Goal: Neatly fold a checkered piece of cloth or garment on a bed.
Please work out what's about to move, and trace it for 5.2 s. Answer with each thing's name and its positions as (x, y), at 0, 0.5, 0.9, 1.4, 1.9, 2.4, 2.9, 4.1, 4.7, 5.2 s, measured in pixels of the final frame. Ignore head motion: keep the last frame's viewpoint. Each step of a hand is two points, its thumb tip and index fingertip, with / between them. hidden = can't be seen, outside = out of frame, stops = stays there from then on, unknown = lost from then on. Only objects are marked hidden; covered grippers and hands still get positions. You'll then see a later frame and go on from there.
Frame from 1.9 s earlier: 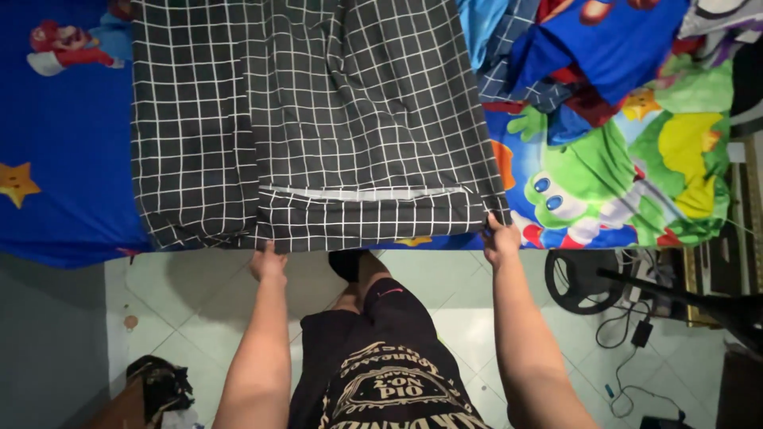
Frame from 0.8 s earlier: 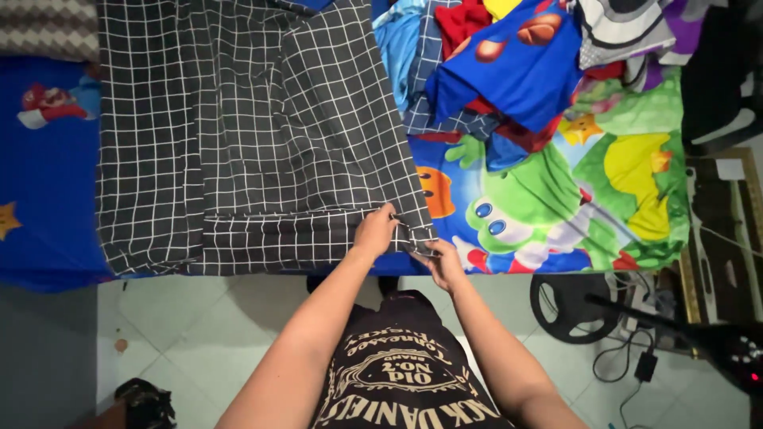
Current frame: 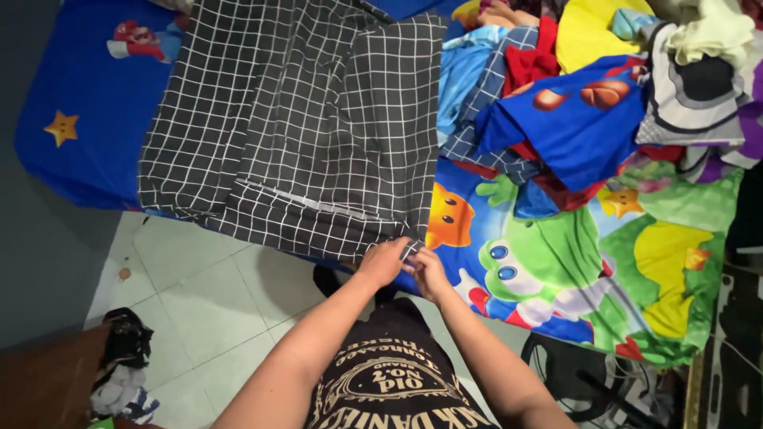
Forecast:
black checkered cloth: (298, 129) (289, 128) (270, 128) (236, 115) (250, 89) (255, 79) (246, 85) (272, 83) (229, 38) (246, 42)
left hand: (404, 261)/(414, 240) (353, 235)/(356, 220) (306, 233)/(310, 226) (226, 202)/(230, 198) (189, 189)/(192, 183) (167, 194)/(167, 192) (158, 199)/(150, 177) (179, 113)/(184, 126) (215, 38)/(211, 15) (221, 66)/(223, 74)
right hand: (408, 256)/(411, 254) (392, 224)/(399, 223) (335, 223)/(362, 211) (217, 235)/(255, 191) (224, 212)/(218, 177) (188, 205)/(180, 173) (180, 182)/(189, 172) (396, 89)/(398, 97) outside outside

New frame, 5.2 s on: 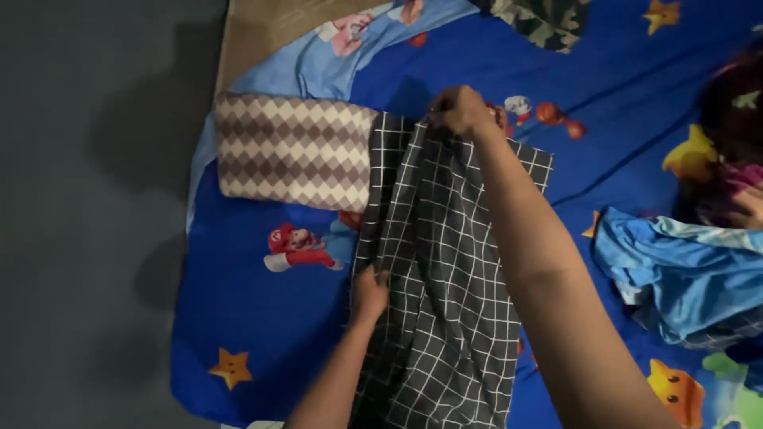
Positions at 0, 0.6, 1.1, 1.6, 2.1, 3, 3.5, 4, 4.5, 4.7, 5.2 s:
black checkered cloth: (444, 274) (436, 260) (437, 260) (433, 274) (443, 286) (442, 305) (441, 333) (441, 321) (442, 277) (437, 278) (441, 273)
left hand: (388, 271)/(386, 273) (385, 285)/(367, 277) (405, 330)/(395, 313) (403, 387)/(401, 378) outside/(382, 421) (361, 426)/(348, 415) (347, 406)/(347, 405) (375, 305)/(379, 295) (399, 152)/(390, 136) (407, 132)/(382, 130) (384, 108)/(382, 111)
right hand: (430, 119)/(427, 110) (397, 94)/(411, 100) (464, 251)/(463, 240) (432, 367)/(429, 350) (488, 413)/(509, 406) (491, 424)/(492, 420) outside/(508, 408) (519, 315)/(525, 295) (541, 180)/(551, 167) (539, 162)/(553, 161) (551, 150)/(548, 158)

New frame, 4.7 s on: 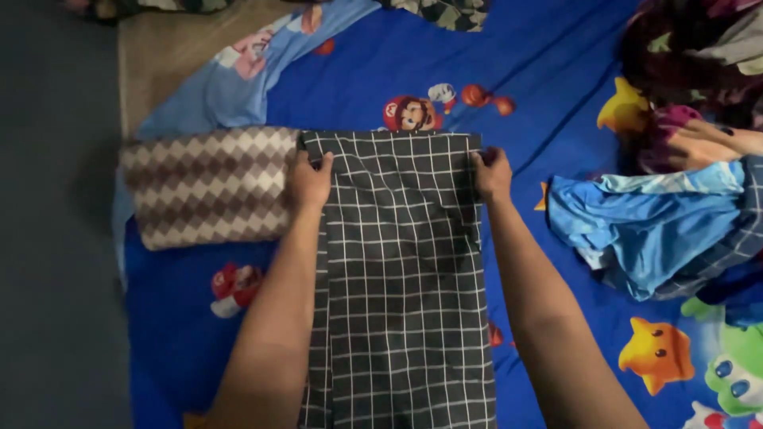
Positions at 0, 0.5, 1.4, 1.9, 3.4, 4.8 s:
black checkered cloth: (399, 286) (400, 282) (402, 289) (402, 289) (406, 326) (412, 330)
left hand: (332, 153)/(310, 154) (301, 136)/(300, 138) (340, 330)/(321, 315) (367, 417)/(350, 402) outside outside
right hand: (472, 151)/(487, 147) (479, 139)/(479, 147) (431, 315)/(433, 286) (436, 414)/(437, 382) outside outside

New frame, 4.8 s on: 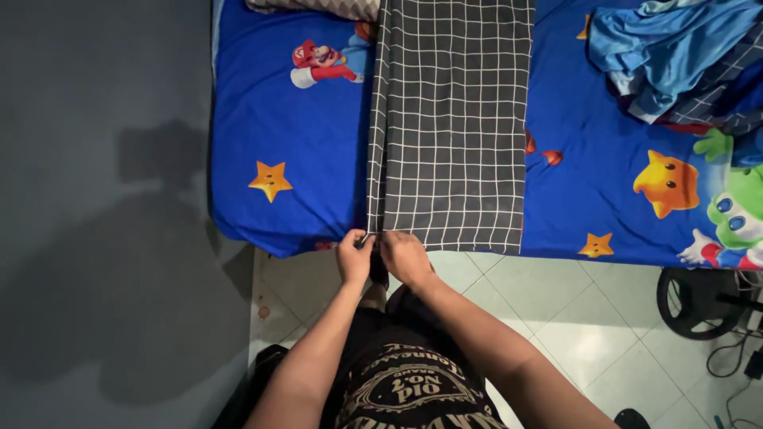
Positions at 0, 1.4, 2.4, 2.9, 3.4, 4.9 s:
black checkered cloth: (453, 105) (441, 104) (465, 113) (456, 128) (452, 121) (444, 118)
left hand: (374, 237)/(365, 233) (401, 241)/(410, 217) (436, 257)/(451, 231) (503, 214)/(485, 203) (455, 212)/(445, 201) (457, 193)/(460, 187)
right hand: (382, 246)/(387, 243) (499, 233)/(507, 235) (554, 238)/(560, 229) (489, 261)/(490, 238) (473, 276)/(475, 228) (499, 272)/(473, 243)

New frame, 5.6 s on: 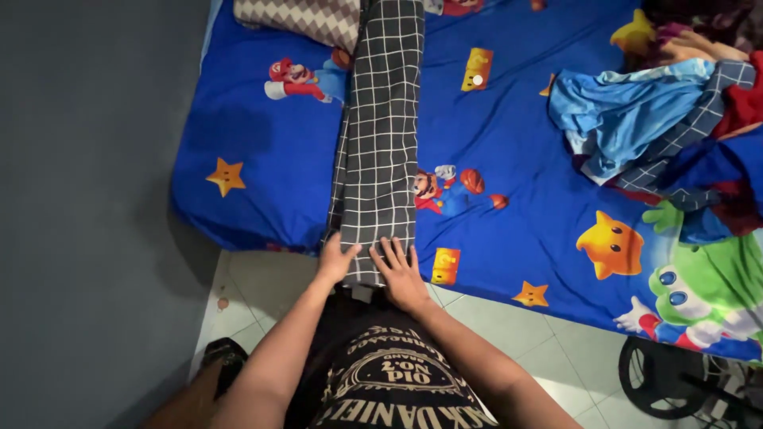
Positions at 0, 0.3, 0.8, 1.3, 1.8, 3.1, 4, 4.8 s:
black checkered cloth: (379, 137) (378, 138) (374, 148) (375, 146) (371, 144) (372, 133) (371, 102) (360, 77)
left hand: (364, 245)/(350, 238) (345, 249)/(332, 238) (339, 264)/(317, 238) (341, 262)/(326, 252) (318, 250)/(311, 221) (354, 105)/(345, 97) (373, 13)/(371, 17) outside
right hand: (385, 284)/(368, 251) (392, 278)/(371, 251) (376, 270)/(378, 258) (381, 265)/(400, 256) (377, 268)/(404, 235) (409, 123)/(408, 121) (404, 27)/(409, 33) (374, 14)/outside

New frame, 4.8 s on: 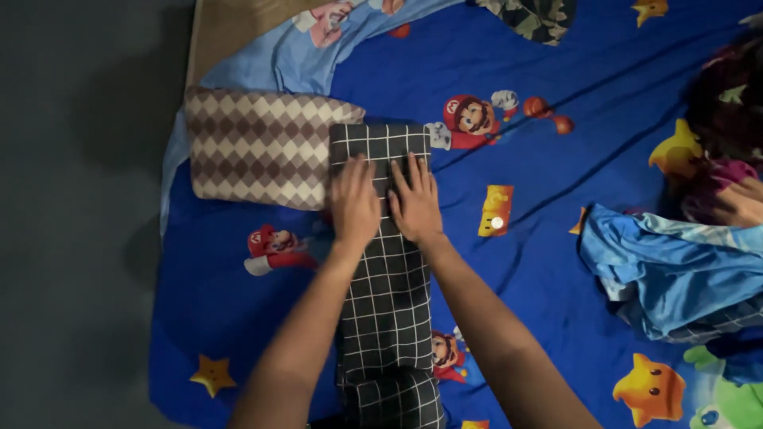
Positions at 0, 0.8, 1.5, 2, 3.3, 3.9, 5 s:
black checkered cloth: (385, 280) (387, 281) (410, 274) (409, 265) (408, 299) (410, 320) (440, 345)
left hand: (369, 186)/(370, 162) (395, 206)/(387, 173) (411, 227)/(414, 201) (396, 322)/(394, 291) (373, 426)/(347, 404) outside/(352, 426) (394, 428)/(356, 399)
right hand: (393, 192)/(394, 160) (423, 150)/(445, 137) (458, 183)/(473, 169) (399, 315)/(418, 285) (397, 421)/(421, 402) outside outside/(474, 417)

